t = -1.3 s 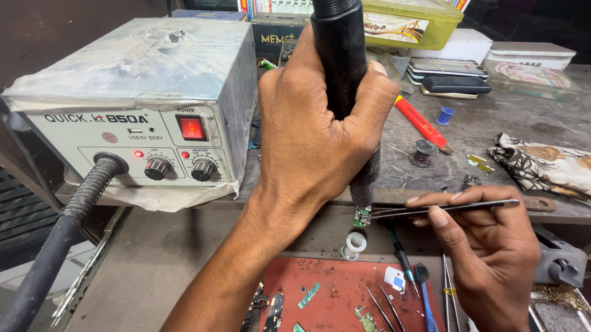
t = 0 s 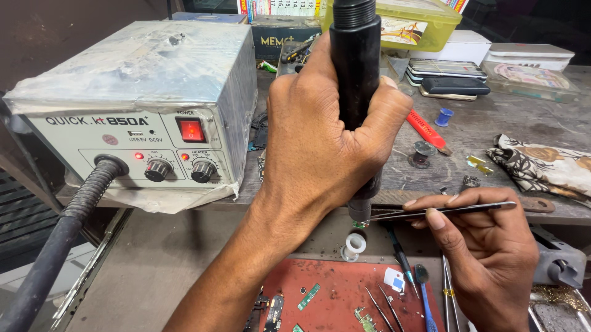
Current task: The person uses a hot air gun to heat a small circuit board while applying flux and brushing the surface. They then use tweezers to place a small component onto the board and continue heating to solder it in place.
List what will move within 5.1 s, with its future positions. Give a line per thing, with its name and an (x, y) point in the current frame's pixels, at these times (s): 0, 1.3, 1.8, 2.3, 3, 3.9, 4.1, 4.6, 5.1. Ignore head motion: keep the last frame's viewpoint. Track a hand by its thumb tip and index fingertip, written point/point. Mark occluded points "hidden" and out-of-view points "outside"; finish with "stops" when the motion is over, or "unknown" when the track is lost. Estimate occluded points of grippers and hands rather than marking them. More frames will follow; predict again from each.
left hand: (394, 80)/(370, 74) (391, 78)/(370, 75) (387, 75)/(370, 73) (385, 73)/(367, 64) (383, 73)/(365, 63) (387, 73)/(367, 62) (383, 74)/(366, 60) (387, 73)/(369, 59) (389, 75)/(370, 64)

